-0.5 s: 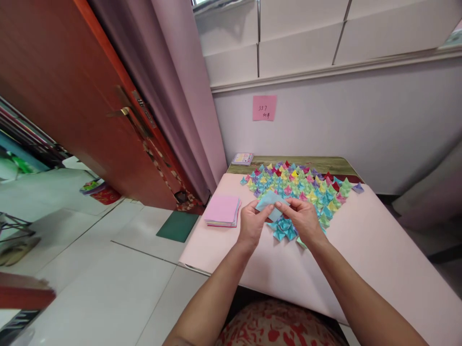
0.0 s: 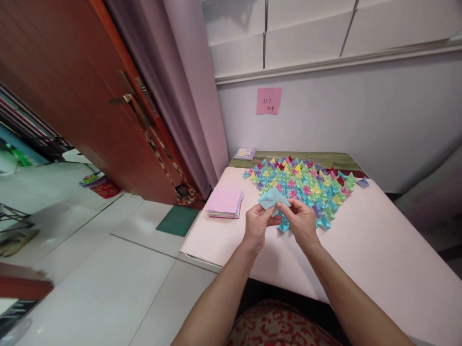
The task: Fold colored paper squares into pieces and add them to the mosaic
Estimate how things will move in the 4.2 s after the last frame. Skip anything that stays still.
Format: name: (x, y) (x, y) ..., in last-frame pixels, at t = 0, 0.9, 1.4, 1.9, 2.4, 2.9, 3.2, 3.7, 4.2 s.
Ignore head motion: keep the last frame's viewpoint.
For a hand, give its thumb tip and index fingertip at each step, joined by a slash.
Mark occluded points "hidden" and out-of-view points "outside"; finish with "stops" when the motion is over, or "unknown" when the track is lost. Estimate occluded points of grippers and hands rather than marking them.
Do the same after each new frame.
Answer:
light blue origami paper: (274, 200) (268, 213) (266, 212) (279, 216) (282, 223) (286, 229) (286, 224) (284, 218) (279, 225)
left hand: (276, 206)/(274, 205) (267, 218)/(269, 217) (265, 216)/(267, 213) (281, 226)/(272, 208) (284, 226)/(284, 224) (283, 222)/(284, 226) (289, 227)/(286, 227) (284, 224)/(278, 220) (275, 227)/(280, 224)
right hand: (278, 205)/(281, 200) (271, 222)/(267, 220) (270, 224)/(270, 217) (283, 225)/(283, 214) (291, 225)/(289, 223) (291, 226)/(290, 228) (292, 224)/(290, 220) (291, 229)/(287, 224) (280, 238)/(279, 229)

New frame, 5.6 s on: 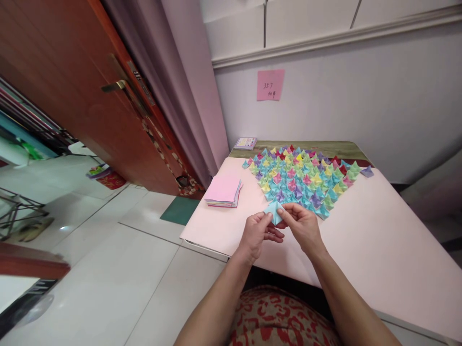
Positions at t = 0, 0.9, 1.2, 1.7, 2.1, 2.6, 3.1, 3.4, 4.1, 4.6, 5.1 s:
left hand: (274, 212)/(280, 219) (271, 210)/(274, 207) (274, 213)/(275, 203) (274, 213)/(274, 208) (276, 215)/(273, 210) (282, 216)/(276, 215) (278, 213)/(278, 221) (281, 217)/(281, 222) (281, 217)/(283, 222) (283, 218)/(280, 214) (279, 216)/(278, 216)
right hand: (279, 210)/(278, 210) (282, 210)/(284, 203) (283, 209)/(281, 206) (284, 208)/(276, 209) (282, 210)/(282, 216) (283, 211)/(282, 210) (278, 216)/(279, 213) (279, 215)/(279, 211) (281, 219)/(282, 207) (285, 219)/(285, 222) (284, 215)/(284, 220)

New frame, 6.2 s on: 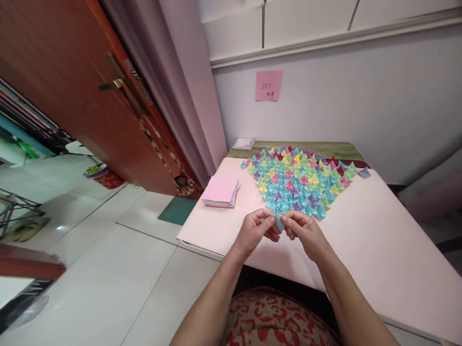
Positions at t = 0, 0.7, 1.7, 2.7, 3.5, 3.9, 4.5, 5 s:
light blue origami paper: (279, 222) (278, 222) (279, 218) (279, 214) (274, 221) (272, 221) (266, 219) (264, 218)
left hand: (278, 219)/(277, 222) (277, 221)/(275, 217) (279, 222)/(283, 222) (281, 217)/(277, 215) (270, 211)/(273, 214) (266, 214)/(272, 215) (262, 213)/(264, 218) (259, 208)/(261, 209)
right hand: (282, 217)/(283, 226) (282, 220)/(279, 217) (283, 220)/(280, 219) (285, 214)/(280, 216) (279, 226)/(276, 216) (281, 223)/(277, 216) (272, 226)/(269, 214) (269, 224)/(268, 226)

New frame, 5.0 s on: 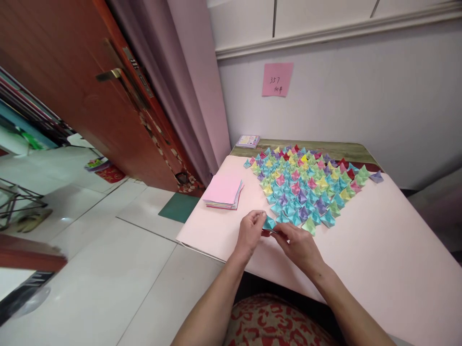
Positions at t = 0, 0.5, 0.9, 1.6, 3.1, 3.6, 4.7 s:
light blue origami paper: (269, 224) (252, 174) (247, 169) stops
pink paper square: (223, 190) (223, 190) (223, 190) (223, 190) (223, 188) (221, 187) (287, 235)
left hand: (265, 213)/(267, 214) (249, 215)/(253, 216) (248, 214)/(253, 218) (250, 216)/(253, 218) (230, 199)/(227, 195) (220, 193)/(225, 202) (266, 254)/(282, 249)
right hand: (275, 231)/(274, 233) (254, 176)/(253, 176) (247, 174)/(250, 171) (258, 175)/(258, 177) (265, 239)/(261, 241) (265, 239)/(262, 241) (303, 223)/(279, 224)

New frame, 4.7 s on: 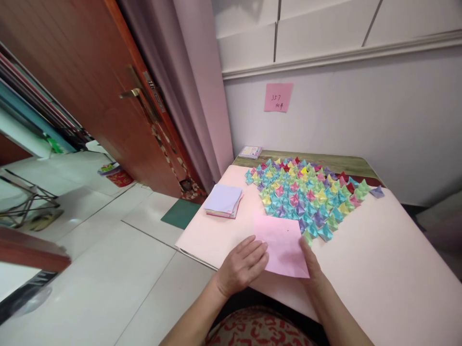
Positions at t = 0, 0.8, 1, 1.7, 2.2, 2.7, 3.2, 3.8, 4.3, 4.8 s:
pink paper square: (281, 246) (285, 201) (300, 194) (307, 202) (299, 185) (296, 187) (291, 182) (297, 189) (300, 195) (303, 193)
left hand: (259, 263)/(274, 259) (255, 205)/(260, 195) (262, 188)/(263, 182) (297, 196)/(296, 202) (294, 188)/(286, 192) (294, 188)/(285, 187) (294, 188)/(292, 190) (295, 192)/(291, 194) (288, 190)/(285, 193) (294, 196)/(291, 197)
right hand: (297, 235)/(275, 235) (292, 196)/(282, 193) (299, 190)/(291, 192) (301, 194)/(296, 188) (315, 186)/(311, 171) (310, 198)/(304, 199) (306, 197)/(308, 198) (299, 194)/(297, 197) (299, 198)/(298, 200) (310, 191)/(304, 184)

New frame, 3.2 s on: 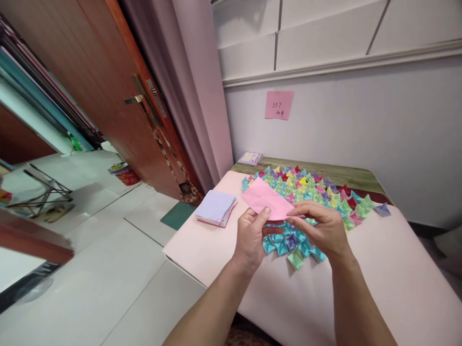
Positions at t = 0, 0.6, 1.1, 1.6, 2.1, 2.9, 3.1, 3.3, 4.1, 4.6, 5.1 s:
pink paper square: (268, 201) (276, 208) (278, 215) (280, 214) (281, 219) (282, 223) (282, 223) (283, 222) (288, 226) (289, 227) (273, 210)
left hand: (273, 206)/(274, 207) (277, 211)/(275, 210) (270, 207)/(269, 209) (275, 214)/(275, 215) (276, 217)/(277, 219) (278, 221)/(280, 218) (278, 221)/(279, 219) (277, 220)/(279, 220) (282, 238)/(289, 231) (281, 229)/(286, 228) (281, 218)/(282, 219)
right hand: (289, 217)/(290, 218) (280, 213)/(281, 214) (280, 218)/(281, 218) (290, 211)/(286, 202) (290, 212)/(284, 212) (287, 216)/(285, 202) (288, 215)/(285, 201) (288, 215)/(284, 200) (277, 232)/(276, 212) (288, 219)/(283, 207) (281, 219)/(280, 208)

